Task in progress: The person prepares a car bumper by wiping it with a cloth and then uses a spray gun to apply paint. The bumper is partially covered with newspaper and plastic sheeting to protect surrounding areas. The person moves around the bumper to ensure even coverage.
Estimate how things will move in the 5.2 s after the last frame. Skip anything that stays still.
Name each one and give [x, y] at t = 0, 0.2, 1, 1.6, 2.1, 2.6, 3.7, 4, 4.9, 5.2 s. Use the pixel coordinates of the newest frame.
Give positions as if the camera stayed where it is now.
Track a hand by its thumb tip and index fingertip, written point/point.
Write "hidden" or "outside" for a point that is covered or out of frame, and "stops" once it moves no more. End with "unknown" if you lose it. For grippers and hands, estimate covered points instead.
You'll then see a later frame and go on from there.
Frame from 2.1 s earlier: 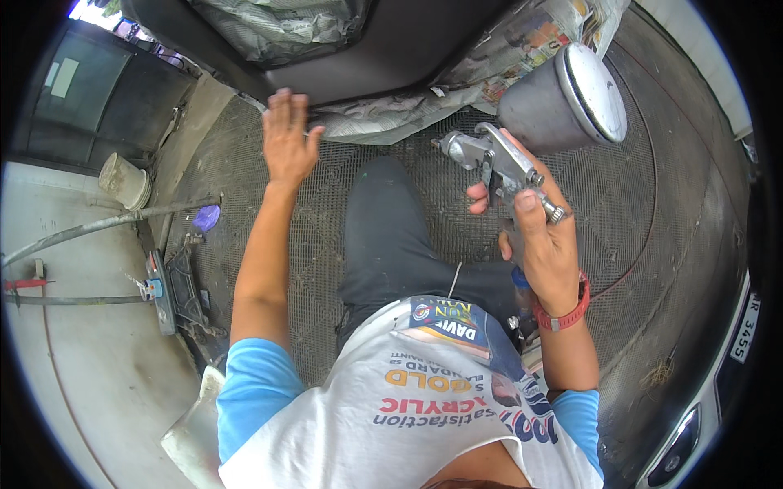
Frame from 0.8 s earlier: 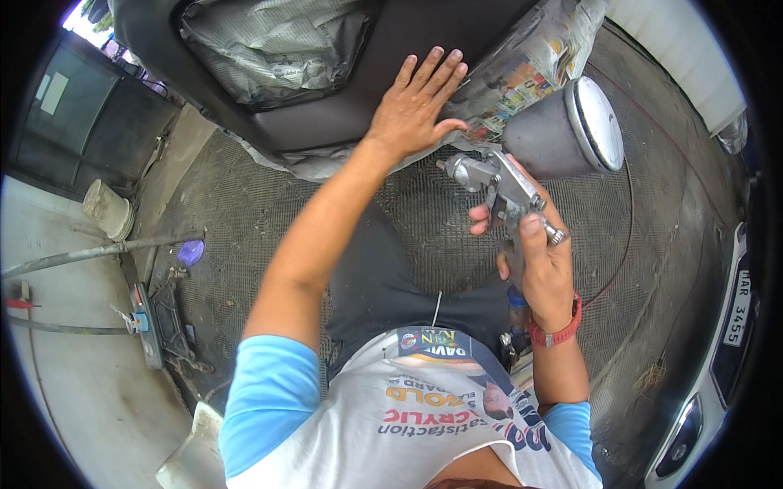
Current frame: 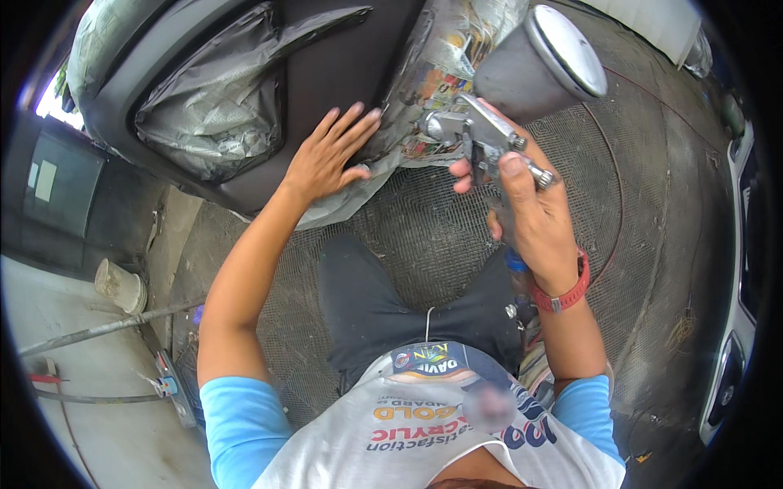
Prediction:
metal spray gun with paint cup: [492, 125] [503, 116] [494, 121] [478, 129] [519, 104] [530, 34] [472, 85] [444, 129] outside outside
left hand: [381, 170]/[382, 111] [398, 132]/[401, 69] [376, 165]/[361, 109] [366, 169]/[322, 124] [426, 85]/[428, 23] [415, 107]/[414, 39] [380, 176]/[381, 117] [340, 226]/[343, 176] [428, 33]/outside [462, 2]/outside
right hand: [509, 147]/[483, 108] [508, 136]/[484, 99] [502, 146]/[477, 102] [487, 155]/[464, 114] [529, 126]/[501, 87] [545, 45]/[511, 27] [478, 103]/[455, 76] [458, 153]/[433, 122] outside outside

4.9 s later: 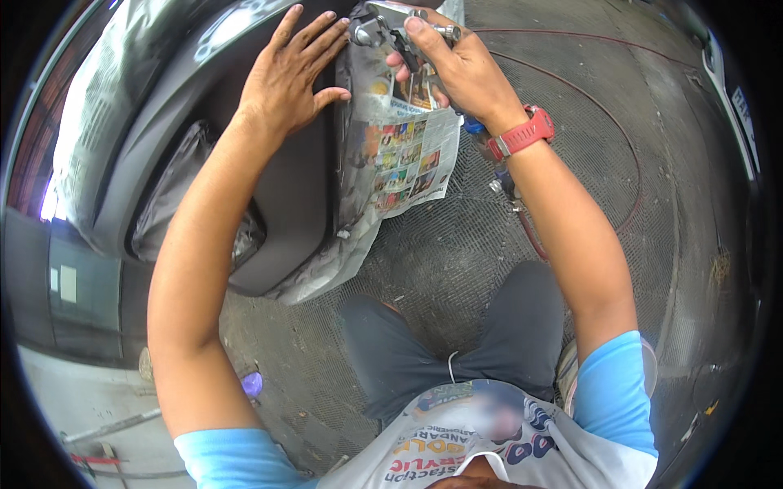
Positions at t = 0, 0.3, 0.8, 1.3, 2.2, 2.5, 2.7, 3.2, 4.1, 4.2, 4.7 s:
metal spray gun with paint cup: [396, 20] outside outside outside outside outside outside outside outside outside outside
left hand: [349, 94]/[345, 31] [372, 45]/[369, 2] [321, 75]/[351, 43] [384, 17]/[383, 21] outside outside outside outside outside outside outside
right hand: [405, 24]/[386, 19] outside outside outside outside outside outside outside outside outside outside

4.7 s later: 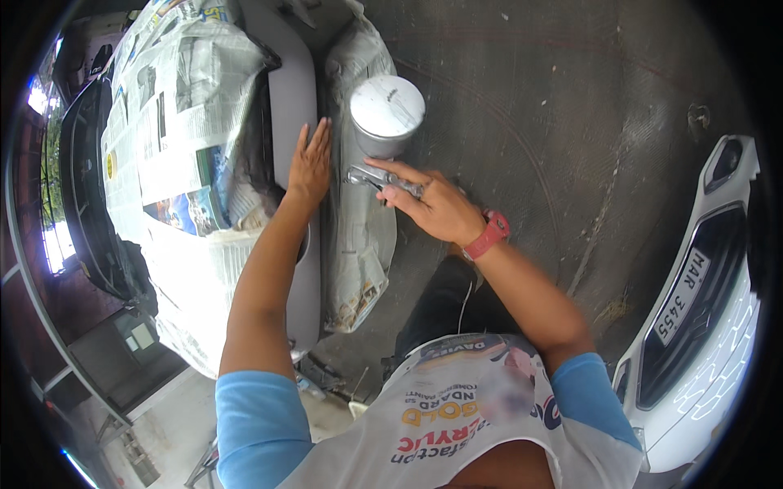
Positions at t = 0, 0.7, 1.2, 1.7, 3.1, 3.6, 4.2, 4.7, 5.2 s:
metal spray gun with paint cup: [379, 164] [354, 178] [325, 250] [327, 270] [362, 320] [360, 305] [370, 307] [369, 319] [367, 318]
left hand: [328, 161]/[330, 134] [331, 151]/[299, 138] [344, 243]/[324, 223] [306, 311]/[282, 324] [299, 342]/[293, 347] [304, 315]/[306, 327] [308, 331]/[311, 342] [315, 330]/[319, 338] [310, 329]/[310, 340]
right hand: [385, 192]/[371, 162] [369, 195]/[353, 178] [335, 260]/[322, 248] [332, 273]/[323, 264] [359, 330]/[353, 317] [366, 310]/[354, 301] [368, 314]/[362, 307] [367, 325]/[364, 316] [370, 324]/[365, 312]

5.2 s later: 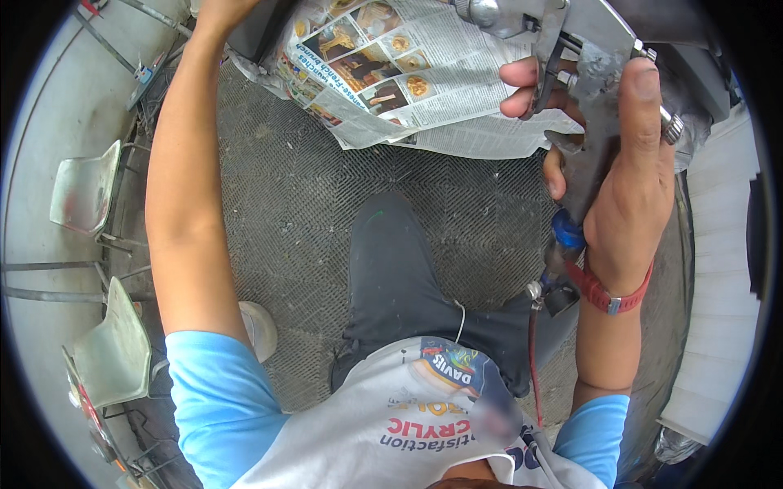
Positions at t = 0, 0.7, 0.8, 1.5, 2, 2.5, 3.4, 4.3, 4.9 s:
metal spray gun with paint cup: [597, 54] [683, 159] [687, 165] [694, 183] [717, 202] [722, 254] [729, 222] [727, 240] hidden
right hand: [658, 66]/[550, 53] [711, 182]/[659, 139] [711, 189]/[663, 147] [711, 207]/[673, 169] [728, 231]/[706, 180] [725, 281]/[719, 229] [736, 242]/[726, 202] [734, 263]/[719, 228] unknown

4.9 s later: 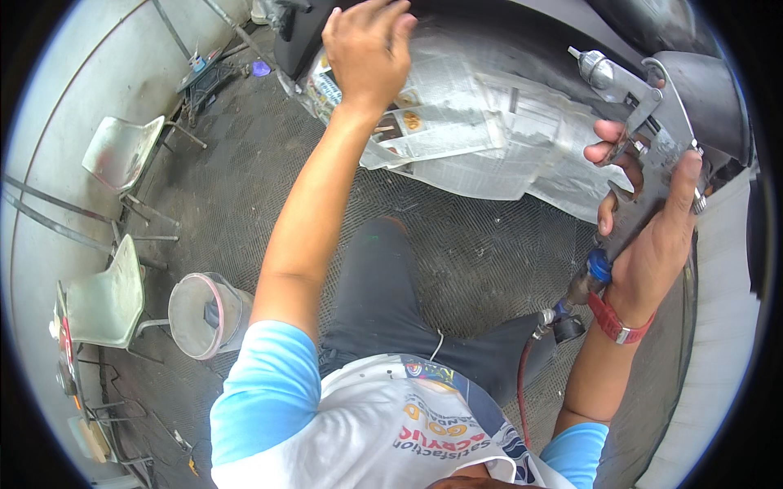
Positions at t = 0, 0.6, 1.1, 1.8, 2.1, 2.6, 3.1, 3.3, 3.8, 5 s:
metal spray gun with paint cup: [663, 125] [437, 12] [405, 17] [393, 20] [404, 25] [428, 25] [445, 18] [449, 15] [512, 23] hidden
left hand: [417, 31]/[410, 3] [339, 49]/[323, 37] [306, 66]/[306, 70] [334, 42]/[338, 43] [342, 57]/[325, 54] [310, 69]/[299, 67] [395, 12]/[375, 2] [347, 29]/[339, 26] [367, 10]/[347, 24] outside
right hand: [692, 158]/[639, 110] outside/[436, 30] [411, 1]/[409, 33] [392, 4]/[401, 37] [402, 8]/[412, 38] [430, 6]/[438, 37] outside/[454, 26] outside/[460, 23] [530, 8]/[518, 24] unknown

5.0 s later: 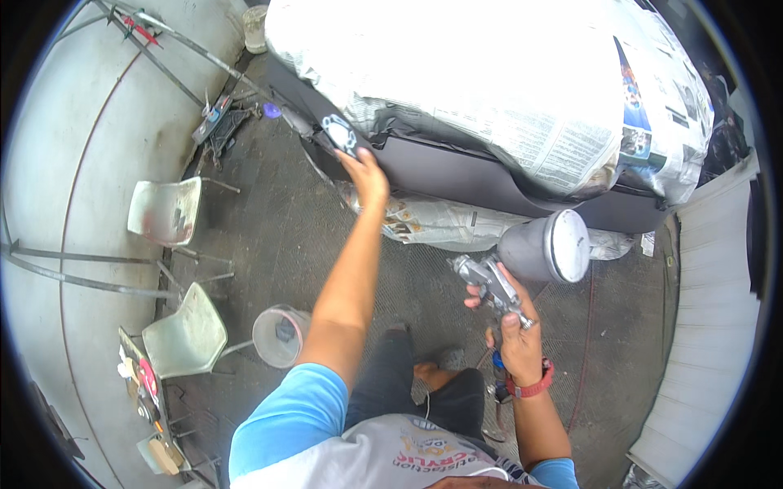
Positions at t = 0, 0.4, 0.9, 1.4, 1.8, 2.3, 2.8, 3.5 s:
metal spray gun with paint cup: [502, 276] [449, 250] [340, 212] [298, 250] [233, 230] [196, 116] [203, 109] [200, 109]
left hand: [361, 149]/[334, 150] [399, 171]/[368, 146] [376, 152]/[353, 115] [357, 199]/[382, 170] [321, 123]/[319, 92] [217, 183]/[225, 190] [211, 168]/[217, 168] [206, 163]/[215, 166]
right hand: [509, 309]/[500, 265] [438, 272]/[444, 239] [316, 231]/[351, 207] [278, 273]/[317, 247] [216, 246]/[242, 227] [188, 118]/[203, 114] [196, 111]/[205, 110] [194, 110]/[204, 111]

